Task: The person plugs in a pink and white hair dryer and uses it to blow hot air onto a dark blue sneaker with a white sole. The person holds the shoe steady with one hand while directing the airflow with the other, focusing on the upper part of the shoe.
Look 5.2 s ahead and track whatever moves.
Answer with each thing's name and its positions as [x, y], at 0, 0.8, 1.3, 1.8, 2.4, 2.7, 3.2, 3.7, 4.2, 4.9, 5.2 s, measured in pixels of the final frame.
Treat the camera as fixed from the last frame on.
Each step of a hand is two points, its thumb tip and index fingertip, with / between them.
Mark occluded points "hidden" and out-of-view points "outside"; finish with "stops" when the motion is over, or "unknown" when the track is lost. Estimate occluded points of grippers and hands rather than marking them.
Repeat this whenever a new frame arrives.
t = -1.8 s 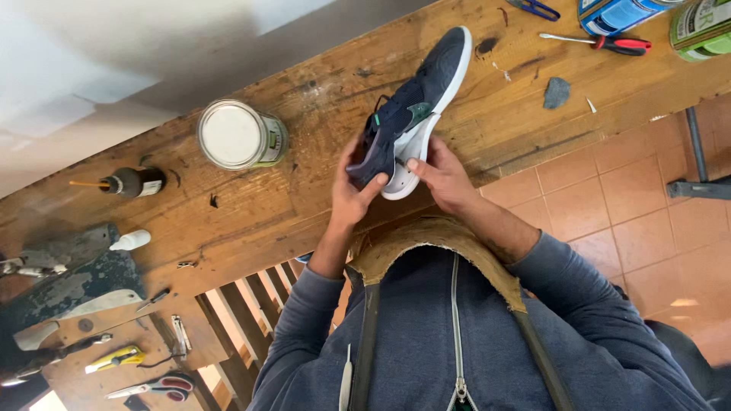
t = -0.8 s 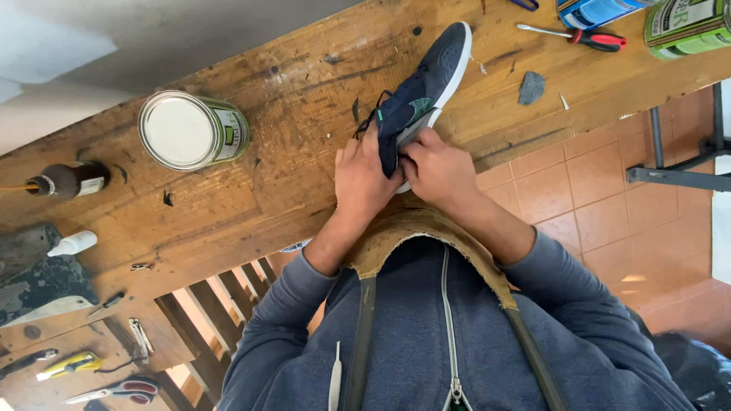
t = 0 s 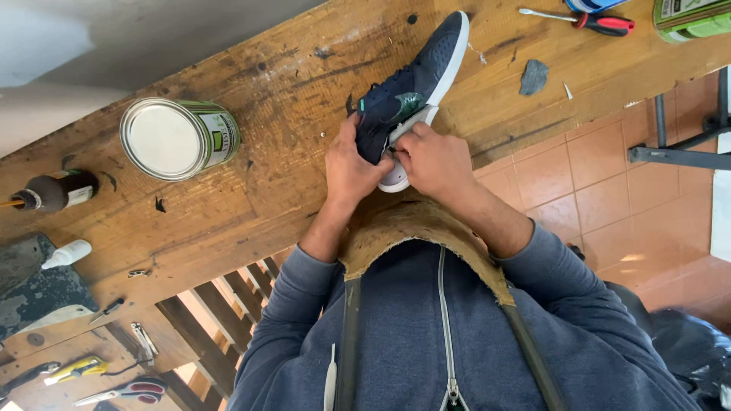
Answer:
dark blue sneaker with white sole: [412, 96] [415, 96] [414, 96] [419, 96] [422, 97] [423, 96] [421, 99] [461, 108] [687, 147] outside outside
left hand: [387, 155]/[361, 113] [386, 147]/[362, 114] [384, 145]/[360, 112] [388, 152]/[367, 116] [396, 160]/[373, 111] [398, 163]/[373, 111] [396, 150]/[366, 115] [427, 155]/[410, 132] [632, 198]/[628, 167] outside outside
right hand: [400, 155]/[405, 152] [402, 154]/[408, 151] [403, 157]/[410, 155] [400, 145]/[403, 141] [407, 143]/[411, 140] [417, 130]/[421, 127] [474, 128]/[479, 123] [466, 179]/[473, 135] [658, 228]/[683, 164] outside outside

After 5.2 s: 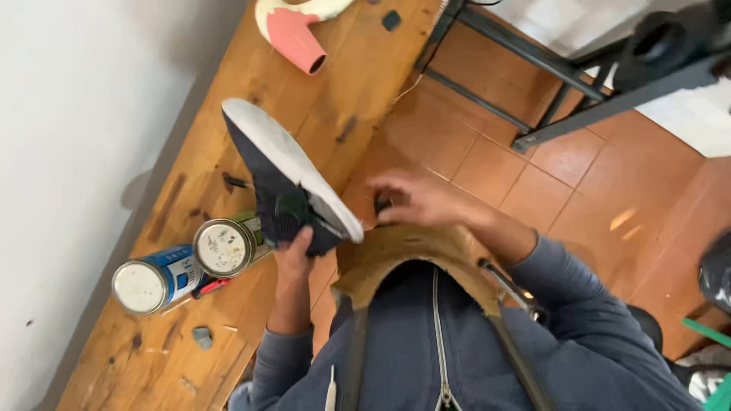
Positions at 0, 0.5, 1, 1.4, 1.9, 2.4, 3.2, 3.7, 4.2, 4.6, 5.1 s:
dark blue sneaker with white sole: [286, 177] [269, 149] [284, 147] [295, 117] [300, 143] [271, 192] [273, 150] [274, 162] [270, 159] [258, 156] [258, 156]
pink and white hair dryer: [292, 27] [283, 17] [279, 2] outside [319, 8] [308, 50] [314, 53] [310, 61] [310, 61] [304, 53] [320, 28]
left hand: [316, 210]/[294, 199] [301, 170]/[284, 166] [327, 153]/[304, 160] [340, 122]/[317, 130] [329, 141]/[303, 151] [300, 190]/[291, 194] [309, 128]/[277, 135] [293, 150]/[278, 158] [306, 167]/[272, 184] [469, 43]/[458, 37] outside/[510, 1]
right hand: [381, 218]/[367, 185] [333, 25]/outside [329, 2]/outside outside [352, 6]/outside [355, 27]/[351, 15] [374, 17]/outside [442, 19]/[423, 23] [448, 66]/[456, 69] [470, 24]/[466, 30] outside

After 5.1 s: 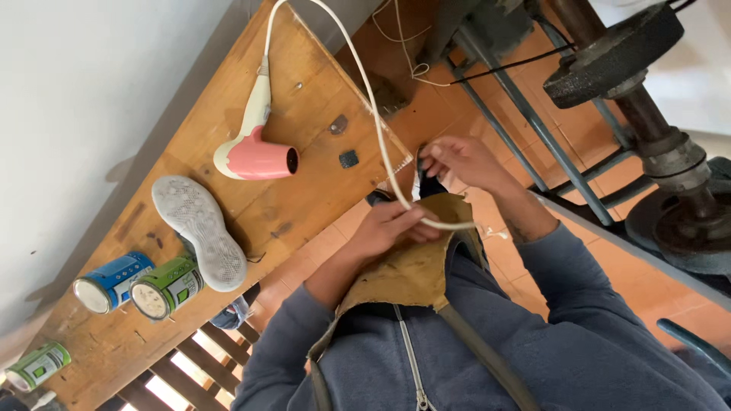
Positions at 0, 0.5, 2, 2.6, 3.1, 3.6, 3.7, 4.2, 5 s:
white plug with thin cord: hidden hidden hidden hidden outside outside outside [453, 85] hidden
left hand: [422, 210]/[438, 220] [239, 243]/[254, 246] [249, 270]/[261, 255] [212, 215]/[223, 189] outside outside outside [279, 12]/outside [230, 249]/[228, 245]
right hand: [434, 147]/[425, 153] [459, 212]/[457, 209] [284, 242]/[275, 224] outside outside outside [361, 11]/[360, 7] [464, 98]/[468, 91] [445, 112]/[450, 102]

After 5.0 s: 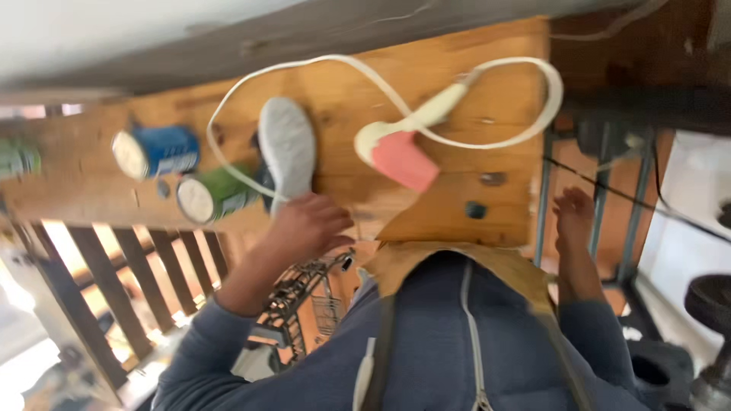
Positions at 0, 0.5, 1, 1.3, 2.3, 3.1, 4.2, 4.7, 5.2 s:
left hand: [342, 225]/[342, 219] [266, 182]/[266, 200] [284, 230]/[291, 231] [281, 316]/[308, 306] [507, 404]/[478, 396] [457, 263]/[471, 253] [383, 193]/[383, 198] stops
right hand: [562, 193]/[571, 187] [586, 232]/[593, 228] [342, 286]/[345, 231] [413, 296]/[413, 289] [504, 381]/[502, 374] [609, 295]/[622, 300] unknown

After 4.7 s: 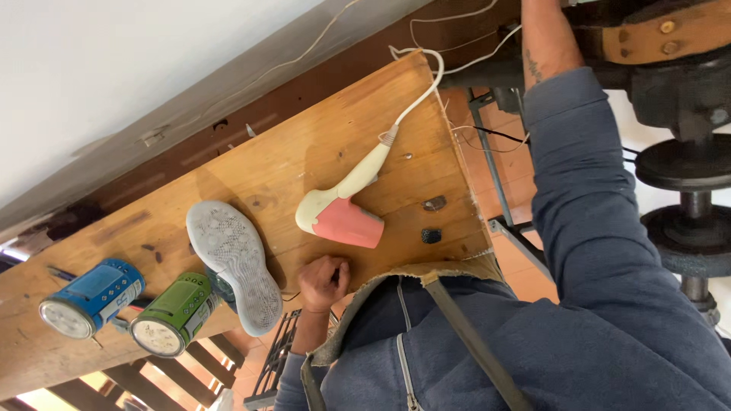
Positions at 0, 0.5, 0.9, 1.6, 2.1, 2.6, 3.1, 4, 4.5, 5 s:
dark blue sneaker with white sole: [234, 267] [234, 267] [234, 267] [240, 271] [244, 277] [244, 272] [236, 283] [255, 321] [259, 316] [263, 314]
pink and white hair dryer: [339, 212] [339, 212] [339, 212] [339, 212] [339, 212] [339, 212] [339, 212] [230, 320] [205, 332] [170, 347]
left hand: [342, 263]/[344, 267] [343, 266]/[341, 271] [329, 317]/[329, 317] [245, 322]/[236, 308] [249, 336]/[253, 326] [247, 320]/[253, 315] [251, 319]/[256, 323] [269, 358]/[280, 364] [270, 349]/[275, 365] [269, 349]/[276, 359]

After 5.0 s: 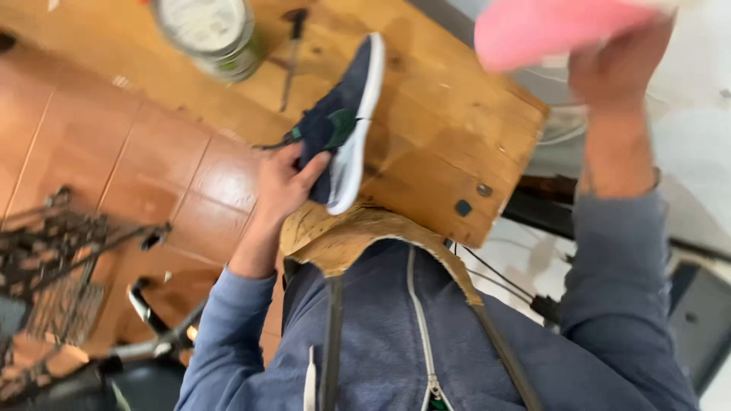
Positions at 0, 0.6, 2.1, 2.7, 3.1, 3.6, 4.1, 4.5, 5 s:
pink and white hair dryer: [565, 27] [395, 117] [399, 119] [412, 163] [413, 178] [439, 149] [417, 147] [411, 156] [411, 162]
left hand: [325, 154]/[304, 172] [319, 147]/[305, 161] [316, 149]/[303, 167] [324, 161]/[307, 162] [323, 153]/[311, 156] [317, 147]/[306, 152] [336, 154]/[320, 158] stops
right hand: [584, 29]/outside [423, 121]/[430, 98] [421, 117]/[437, 101] [414, 141]/[417, 136] [422, 171]/[415, 164] [434, 148]/[436, 139] [417, 146]/[430, 127] [414, 148]/[433, 125] [416, 150]/[435, 133]

